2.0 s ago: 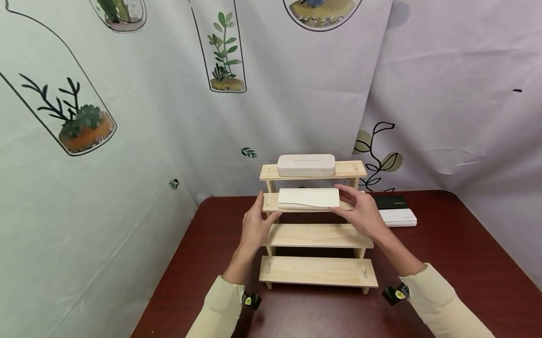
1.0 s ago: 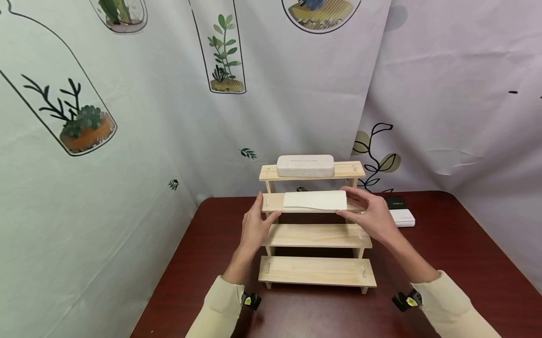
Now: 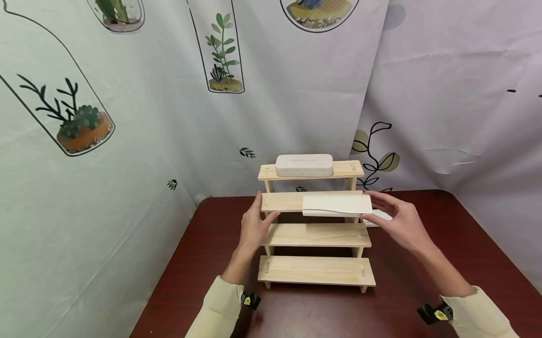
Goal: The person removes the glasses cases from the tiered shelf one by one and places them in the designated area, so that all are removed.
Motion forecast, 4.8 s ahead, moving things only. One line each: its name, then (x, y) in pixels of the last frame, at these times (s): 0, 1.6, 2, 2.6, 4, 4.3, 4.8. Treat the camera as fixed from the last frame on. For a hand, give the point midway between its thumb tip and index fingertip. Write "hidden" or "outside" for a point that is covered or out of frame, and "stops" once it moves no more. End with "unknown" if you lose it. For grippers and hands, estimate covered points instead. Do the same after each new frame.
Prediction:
flat cream glasses case with curved flap: (337, 205) (386, 216) (397, 222) (408, 227) (397, 236) stops
right hand: (363, 205) (418, 218) (431, 223) (441, 228) (422, 234) stops

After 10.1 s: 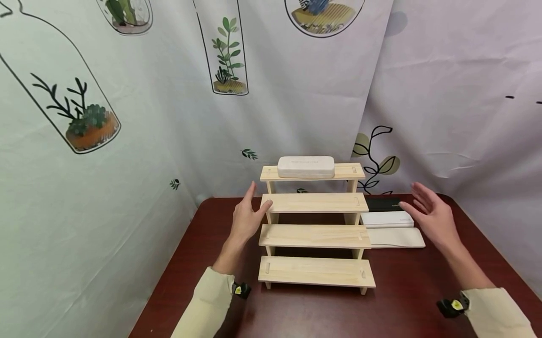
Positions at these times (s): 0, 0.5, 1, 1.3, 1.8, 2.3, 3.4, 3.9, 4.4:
left hand: (258, 192) (259, 181) (266, 173) (267, 170) unknown
right hand: (409, 194) (376, 176) (351, 168) (339, 164) (331, 163) (327, 164) (325, 165) (326, 163) (331, 162)

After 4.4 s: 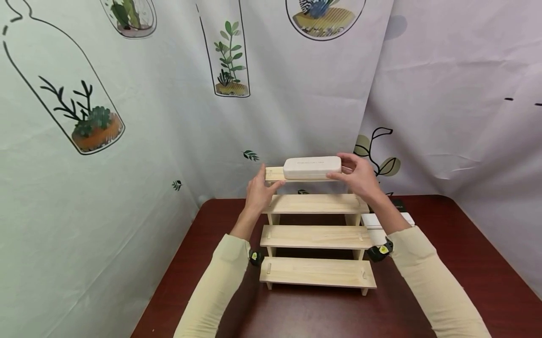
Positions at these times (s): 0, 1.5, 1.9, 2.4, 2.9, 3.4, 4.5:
rounded white glasses case with lettering: (313, 168) (334, 171) (345, 176) (364, 187) (383, 204) (397, 219) (413, 246)
right hand: (332, 163) (355, 165) (369, 172) (391, 184) (410, 204) (425, 218) (442, 244)

